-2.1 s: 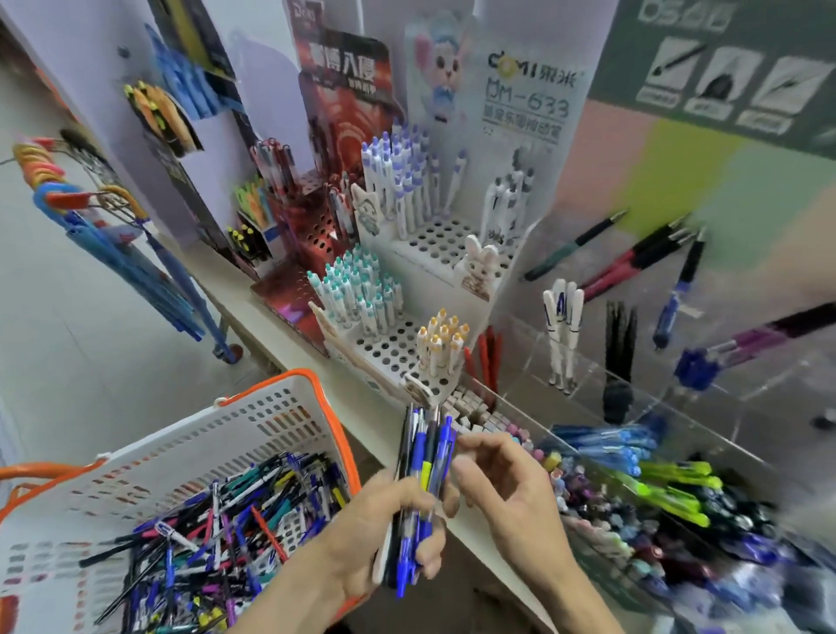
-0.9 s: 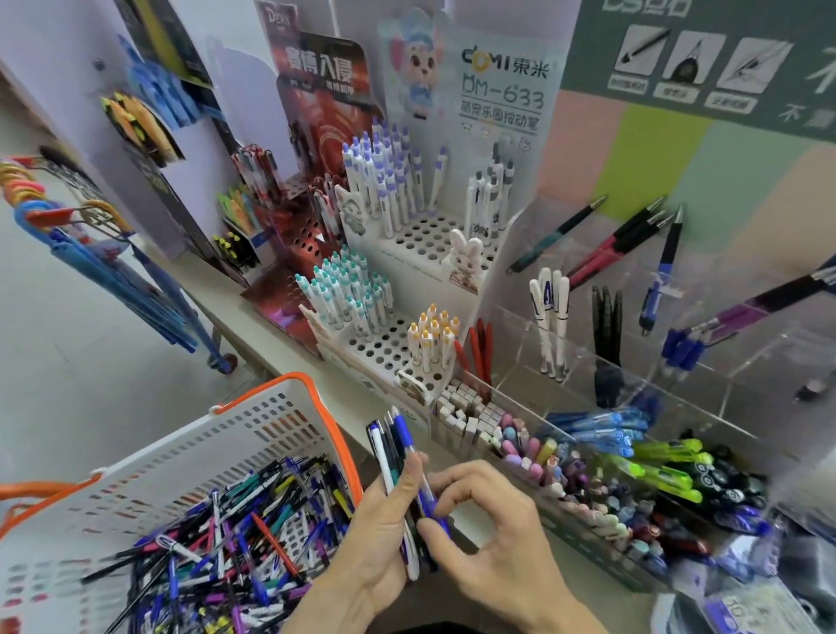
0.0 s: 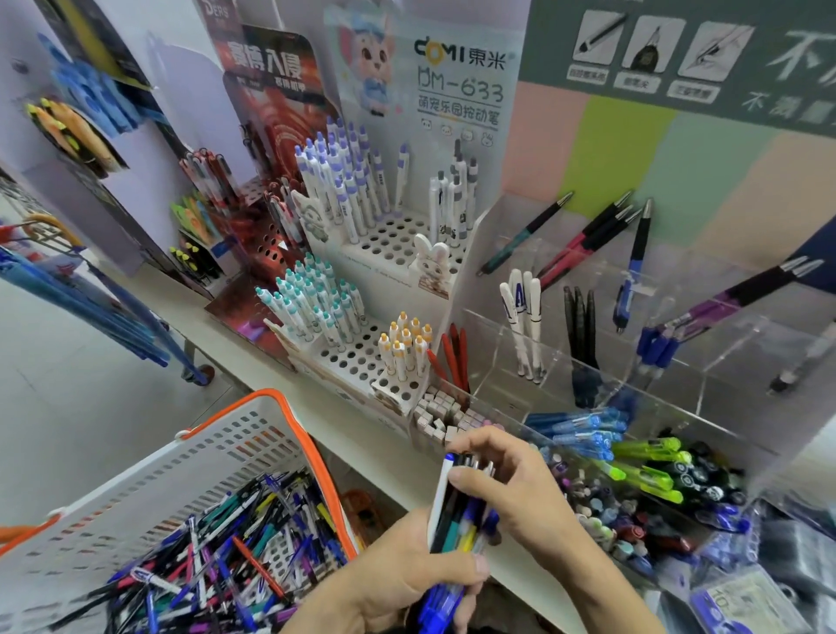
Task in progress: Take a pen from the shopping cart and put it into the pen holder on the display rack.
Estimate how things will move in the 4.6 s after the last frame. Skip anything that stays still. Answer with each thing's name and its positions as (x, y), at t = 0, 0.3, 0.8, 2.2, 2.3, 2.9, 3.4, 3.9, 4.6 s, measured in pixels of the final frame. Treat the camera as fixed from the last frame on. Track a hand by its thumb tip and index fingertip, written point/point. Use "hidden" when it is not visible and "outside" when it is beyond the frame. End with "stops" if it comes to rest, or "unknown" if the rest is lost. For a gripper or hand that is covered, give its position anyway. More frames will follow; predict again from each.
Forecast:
bunch of assorted pens: (456, 536) (456, 553) (404, 517) (419, 536) (419, 539) (384, 499) (395, 514) (431, 556) (413, 534)
white pen with blue markings: (439, 503) (439, 513) (462, 436) (417, 527) (416, 533) (381, 489) (400, 485) (435, 566) (417, 531)
yellow and black pen: (468, 539) (466, 552) (411, 502) hidden hidden hidden hidden hidden hidden
teal pen with black grip: hidden hidden hidden (409, 511) (409, 515) (363, 487) (378, 500) (416, 537) (396, 514)
left hand: (498, 562)/(499, 521) (490, 575)/(504, 552) (451, 514)/(435, 503) (460, 556)/(467, 530) (453, 553)/(469, 529) (392, 447)/(418, 466) (438, 503)/(431, 477) (473, 549)/(481, 529) (453, 520)/(445, 499)
right hand: (448, 472)/(447, 452) (451, 474)/(452, 470) (507, 449)/(522, 448) (449, 422)/(442, 433) (476, 402)/(464, 411) (433, 503)/(438, 500) (412, 542)/(403, 532) (437, 452)/(421, 457) (513, 399)/(504, 382)

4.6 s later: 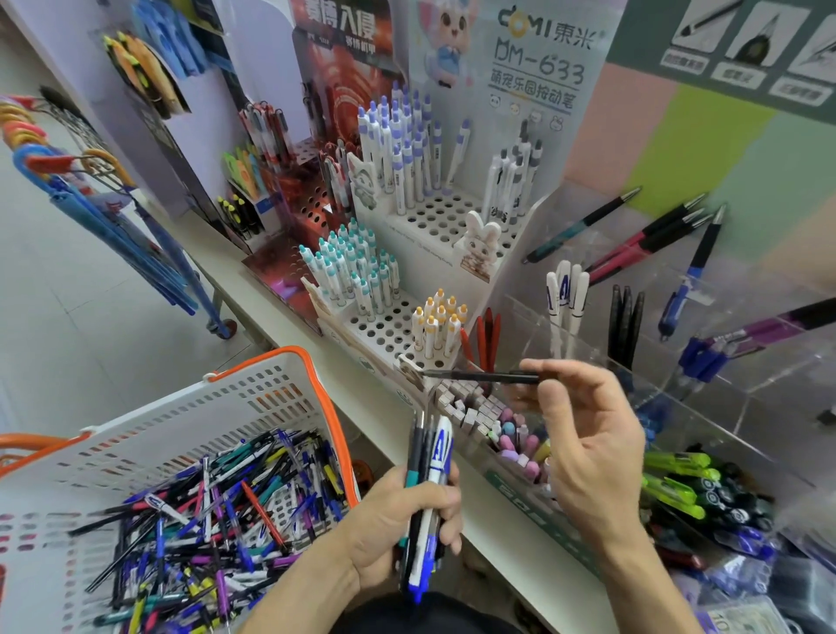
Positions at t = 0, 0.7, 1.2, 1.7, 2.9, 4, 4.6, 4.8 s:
bunch of assorted pens: (426, 503) (393, 478) (452, 550) (451, 554) (450, 532) (448, 549) (505, 566) (512, 557)
white pen with blue markings: (430, 501) (400, 467) (453, 543) (443, 537) (442, 504) (446, 524) hidden hidden
clear pen with blue grip: hidden hidden (481, 556) (491, 552) (483, 540) (491, 557) (536, 527) (575, 508)
yellow and black pen: hidden hidden (468, 562) (477, 561) (471, 541) (481, 562) (536, 567) (547, 556)
clear pen with blue grip: hidden hidden (456, 577) (453, 566) (443, 538) (451, 545) (503, 561) (512, 553)
teal pen with black grip: (411, 481) (374, 462) (425, 529) (413, 525) (415, 507) (409, 536) (478, 560) (487, 555)
left hand: (467, 496)/(460, 476) (430, 451)/(425, 436) (483, 527)/(510, 510) (471, 534)/(492, 504) (474, 520)/(486, 493) (462, 533)/(488, 528) (556, 560)/(539, 558) (573, 564)/(554, 552)
right hand: (548, 387)/(541, 369) (419, 533)/(415, 523) (439, 486)/(448, 491) (469, 490)/(450, 482) (481, 491)/(470, 490) (447, 492)/(456, 501) (553, 499)/(565, 460) (604, 479)/(616, 445)

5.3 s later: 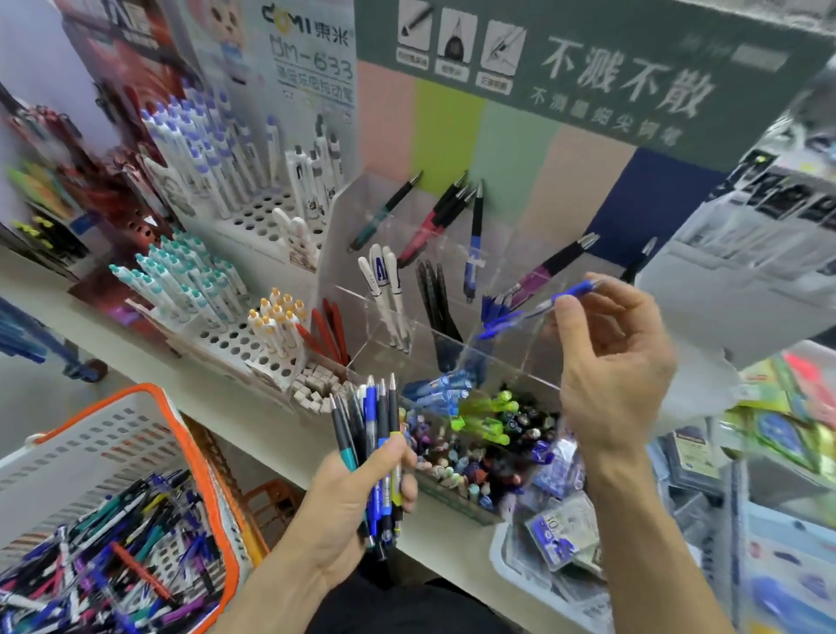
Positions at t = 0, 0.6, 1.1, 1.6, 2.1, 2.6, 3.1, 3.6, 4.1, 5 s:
bunch of assorted pens: (372, 455) (380, 408) (379, 379) (382, 364) (407, 386) (411, 392) (402, 403) (385, 384) (381, 387) (394, 395)
white pen with blue markings: hidden hidden hidden hidden (419, 355) (423, 364) (411, 357) (398, 349) (394, 355) (410, 366)
clear pen with blue grip: (536, 309) (505, 326) stops
yellow and black pen: (396, 451) (361, 373) (383, 301) (532, 268) (523, 331) (524, 315) stops
blue pen with black grip: hidden hidden hidden (387, 357) (421, 385) (425, 392) (476, 370) (525, 198) (473, 230) (473, 230)
clear pen with blue grip: (371, 455) (377, 405) (380, 374) (386, 354) (417, 380) (420, 386) (414, 397) (398, 376) (396, 381) (474, 368)
teal pen with black grip: (349, 457) (358, 400) (362, 370) (366, 355) (389, 376) (392, 383) (388, 391) (371, 377) (363, 378) (382, 387)
left hand: (405, 441)/(415, 463) (410, 396)/(428, 421) (414, 370)/(425, 392) (426, 352)/(423, 372) (441, 383)/(448, 407) (444, 388)/(452, 414) (439, 407)/(455, 433) (424, 360)/(432, 384) (408, 378)/(433, 371) (438, 397)/(435, 396)
right hand: (561, 299)/(581, 282) (475, 324)/(484, 330) (451, 325)/(447, 337) (597, 281)/(608, 277) (554, 339)/(576, 329) (504, 356)/(492, 365) (509, 357)/(503, 347) (565, 203)/(594, 180) (494, 212)/(512, 199) (487, 361)/(492, 351)

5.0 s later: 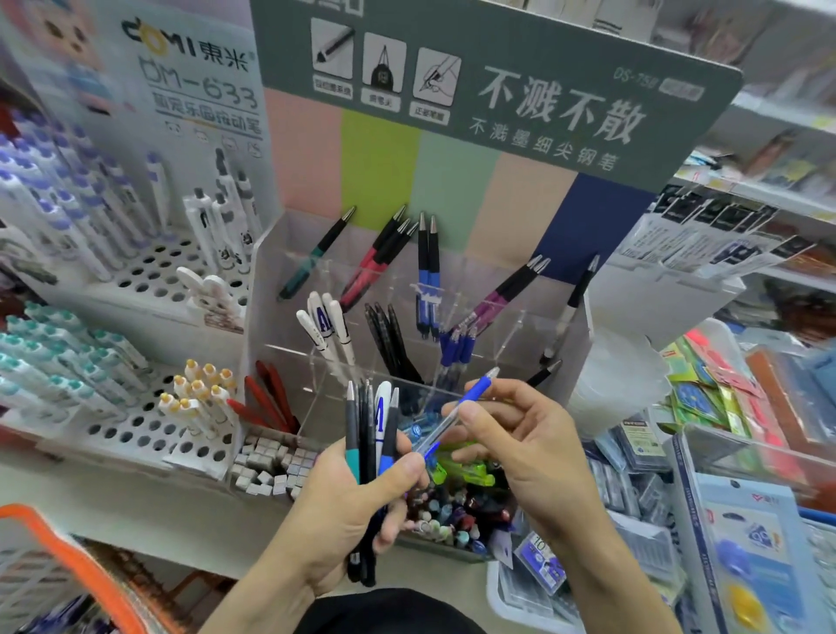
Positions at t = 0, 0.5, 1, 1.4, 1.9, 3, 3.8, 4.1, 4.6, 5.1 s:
bunch of assorted pens: (370, 471) (386, 472) (389, 481) (405, 482) (386, 479) (391, 478) (380, 481) (353, 477) (360, 503) (373, 499)
white pen with blue markings: (380, 431) (389, 427) (403, 442) (427, 441) (404, 438) (411, 455) (405, 455) (436, 283) (354, 345) (349, 342)
clear pen with blue grip: (452, 418) (537, 310) (462, 361) stops
blue pen with black grip: (387, 460) (404, 459) (410, 464) (431, 476) (505, 332) (425, 268) stops
slim black pen: hidden hidden hidden hidden hidden hidden hidden hidden (378, 516) (395, 507)
teal pen with black grip: (353, 464) (368, 458) (364, 468) (381, 466) (369, 462) (372, 457) (361, 458) (333, 460) (343, 481) (358, 481)
left hand: (425, 466)/(412, 455) (418, 447)/(428, 425) (418, 447)/(434, 439) (441, 458)/(460, 445) (414, 427)/(440, 441) (415, 430)/(434, 422) (408, 428)/(434, 445) (370, 426)/(387, 426) (385, 504)/(409, 443) (419, 468)/(432, 432)
right hand: (466, 410)/(463, 393) (541, 306)/(571, 276) (475, 350)/(473, 347) (440, 433)/(448, 422) (534, 318)/(532, 307) (429, 238)/(429, 247) (406, 396)/(404, 360) (457, 269)/(484, 238) (356, 312)/(352, 297) (391, 442)/(393, 420)

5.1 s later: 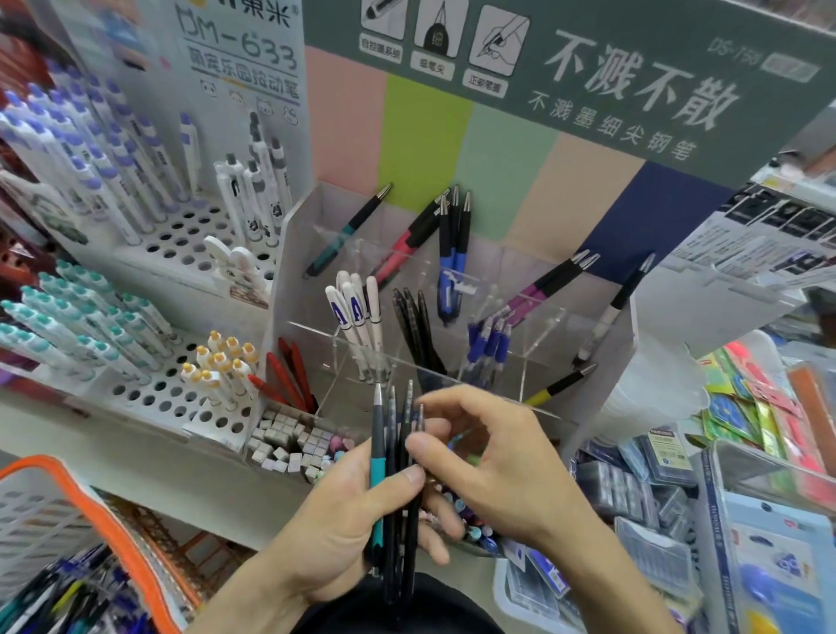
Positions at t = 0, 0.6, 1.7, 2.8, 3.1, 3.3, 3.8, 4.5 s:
bunch of assorted pens: (392, 494) (369, 478) (366, 479) (384, 496) (371, 483) (368, 483) (369, 483) (380, 474)
slim black pen: (413, 503) (493, 310) (428, 339) (440, 376) (440, 376) (440, 376) (440, 376) hidden
slim black pen: hidden hidden hidden (401, 490) (495, 348) (477, 343) (431, 361) (401, 339)
slim black pen: hidden hidden hidden hidden (376, 491) (373, 491) (373, 492) (386, 474)
teal pen with black grip: (378, 473) (362, 468) (359, 469) (380, 486) (367, 476) (366, 476) (366, 476) (377, 465)
left hand: (443, 468)/(457, 430) (411, 441)/(435, 446) (403, 450)/(424, 446) (429, 470)/(445, 503) (413, 446)/(439, 452) (399, 447)/(430, 454) (404, 452)/(429, 457) (403, 447)/(440, 449)
right hand: (414, 435)/(416, 412) (514, 296)/(531, 274) (382, 323)/(426, 344) (415, 433)/(415, 397) (537, 315)/(554, 289) (512, 310)/(525, 286) (445, 339)/(451, 316) (402, 412)/(398, 377)

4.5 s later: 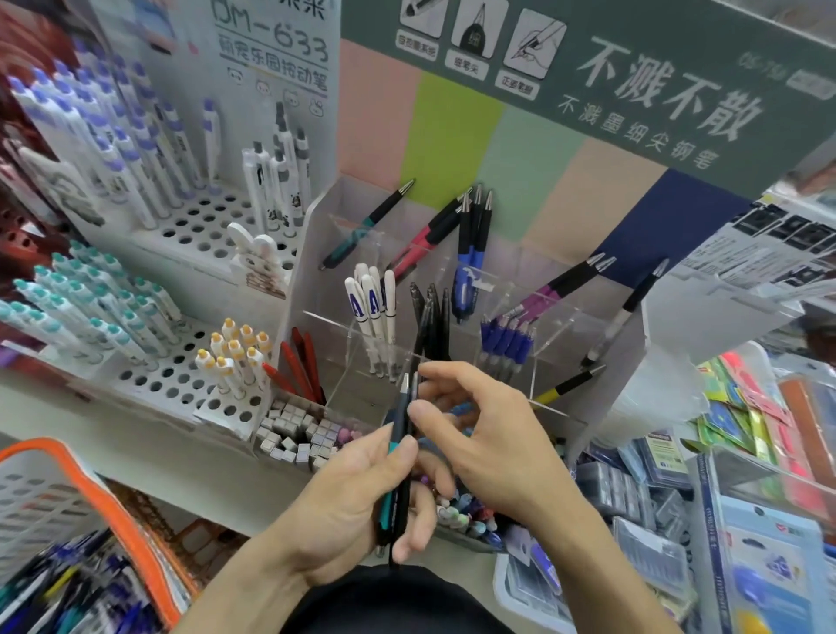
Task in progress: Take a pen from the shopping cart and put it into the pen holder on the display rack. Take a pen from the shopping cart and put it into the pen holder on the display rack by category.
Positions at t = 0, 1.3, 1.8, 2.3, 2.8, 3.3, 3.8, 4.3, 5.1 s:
slim black pen: (404, 464) (427, 331) (427, 331) hidden hidden hidden hidden hidden hidden
teal pen with black grip: (393, 455) (410, 385) (437, 180) (333, 247) hidden hidden hidden hidden hidden
pile of assorted pens: (78, 588) (78, 588) (78, 588) (78, 588) (78, 588) outside outside outside outside
left hand: (421, 438)/(454, 442) (401, 407)/(417, 380) (336, 360)/(339, 358) (225, 453)/(229, 450) outside outside outside outside outside
right hand: (418, 404)/(414, 370) (436, 351)/(439, 335) (463, 160)/(486, 155) (347, 233)/(350, 215) outside outside outside outside outside

